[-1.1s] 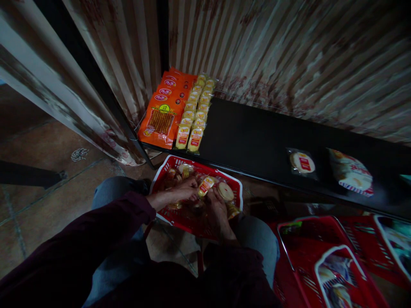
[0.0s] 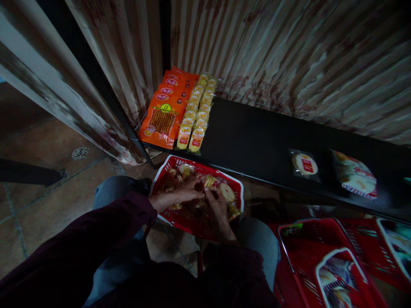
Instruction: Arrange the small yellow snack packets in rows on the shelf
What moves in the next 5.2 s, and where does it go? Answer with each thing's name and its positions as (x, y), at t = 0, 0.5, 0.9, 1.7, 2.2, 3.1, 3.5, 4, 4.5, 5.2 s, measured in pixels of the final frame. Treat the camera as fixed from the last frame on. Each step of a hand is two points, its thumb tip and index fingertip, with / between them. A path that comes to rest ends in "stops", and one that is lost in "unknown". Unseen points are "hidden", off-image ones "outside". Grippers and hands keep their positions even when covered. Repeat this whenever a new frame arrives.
small yellow snack packet: (208, 182) (203, 181) (202, 181) (202, 183) (202, 183) (209, 187) (208, 187) (213, 185) (228, 174) (234, 142)
left hand: (203, 196)/(206, 187) (202, 193)/(203, 184) (203, 189)/(203, 183) (203, 191)/(204, 188) (203, 195)/(203, 181) (201, 195)/(203, 187) (201, 192)/(203, 186) (202, 193)/(207, 188) (215, 181)/(222, 175) (220, 157)/(229, 144)

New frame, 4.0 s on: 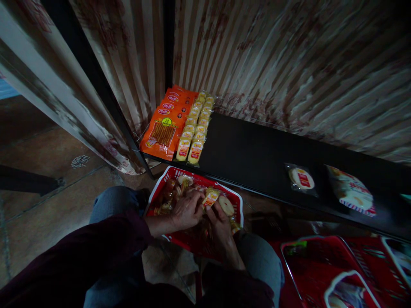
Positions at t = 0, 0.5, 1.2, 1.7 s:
small yellow snack packet: (211, 198) (225, 187) (231, 156) (228, 150)
left hand: (200, 206)/(205, 201) (213, 194)/(219, 188) (218, 170)/(226, 157) (222, 158)/(224, 151)
right hand: (207, 206)/(206, 196) (219, 197)/(219, 187) (226, 163)/(224, 160) (225, 157)/(230, 151)

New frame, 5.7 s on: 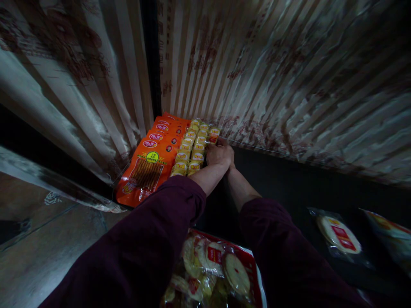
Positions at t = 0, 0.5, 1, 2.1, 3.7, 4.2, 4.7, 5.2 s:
small yellow snack packet: hidden hidden hidden hidden hidden (188, 245) (189, 249) (189, 254)

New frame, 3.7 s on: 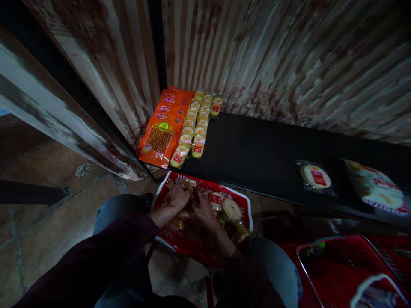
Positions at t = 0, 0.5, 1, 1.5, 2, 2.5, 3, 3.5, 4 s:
small yellow snack packet: hidden (198, 192) (199, 194) (198, 197) (194, 204) (199, 201) (201, 198) (200, 198) (197, 205)
left hand: (186, 190)/(184, 184) (190, 195)/(195, 192) (189, 191)/(193, 192) (188, 191)/(191, 189) (191, 194)/(197, 190) (194, 197)/(196, 195) (200, 206)/(198, 199) (202, 209)/(201, 200) (197, 200)/(197, 201)
right hand: (193, 201)/(190, 187) (195, 197)/(196, 189) (199, 199)/(201, 191) (202, 202)/(204, 194) (199, 206)/(202, 203) (202, 203)/(205, 201) (204, 205)/(205, 202) stops

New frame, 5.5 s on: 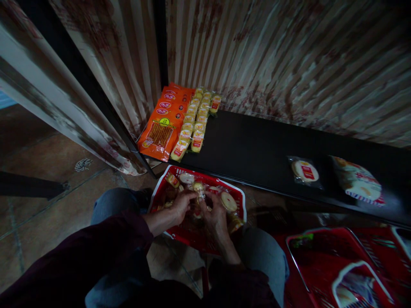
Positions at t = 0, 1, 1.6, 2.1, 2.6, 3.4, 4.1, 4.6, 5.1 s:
small yellow snack packet: (200, 192) (200, 189) (205, 180) (206, 167) (206, 159) (200, 150) (200, 149) stops
left hand: (199, 195)/(200, 194) (196, 197)/(198, 197) (198, 190)/(201, 186) (193, 186)/(201, 173) (193, 182)/(200, 165) (191, 172)/(200, 156) (184, 164)/(190, 155) (181, 157)/(181, 145) (185, 154)/(183, 152)
right hand: (201, 199)/(203, 193) (202, 198)/(200, 192) (205, 190)/(207, 181) (205, 176)/(207, 168) (204, 167)/(205, 160) (201, 155)/(201, 150) (200, 154)/(205, 144) (198, 153)/(204, 144) (196, 151)/(202, 141)

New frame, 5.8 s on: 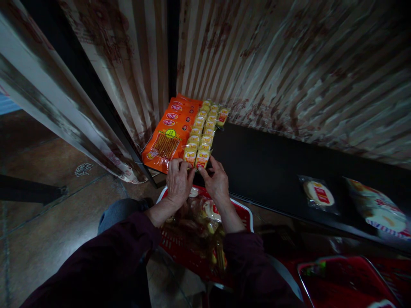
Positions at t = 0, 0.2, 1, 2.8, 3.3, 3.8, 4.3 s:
left hand: (193, 168)/(190, 167) (195, 169)/(193, 168) (202, 175)/(206, 173) (185, 202)/(188, 201) (179, 212)/(182, 200) (190, 213)/(199, 207) (189, 214)/(202, 209)
right hand: (201, 166)/(207, 154) (201, 167)/(207, 155) (218, 150)/(215, 143) (191, 213)/(186, 207) (192, 220)/(188, 216) (197, 214)/(197, 208) (199, 212)/(202, 203)

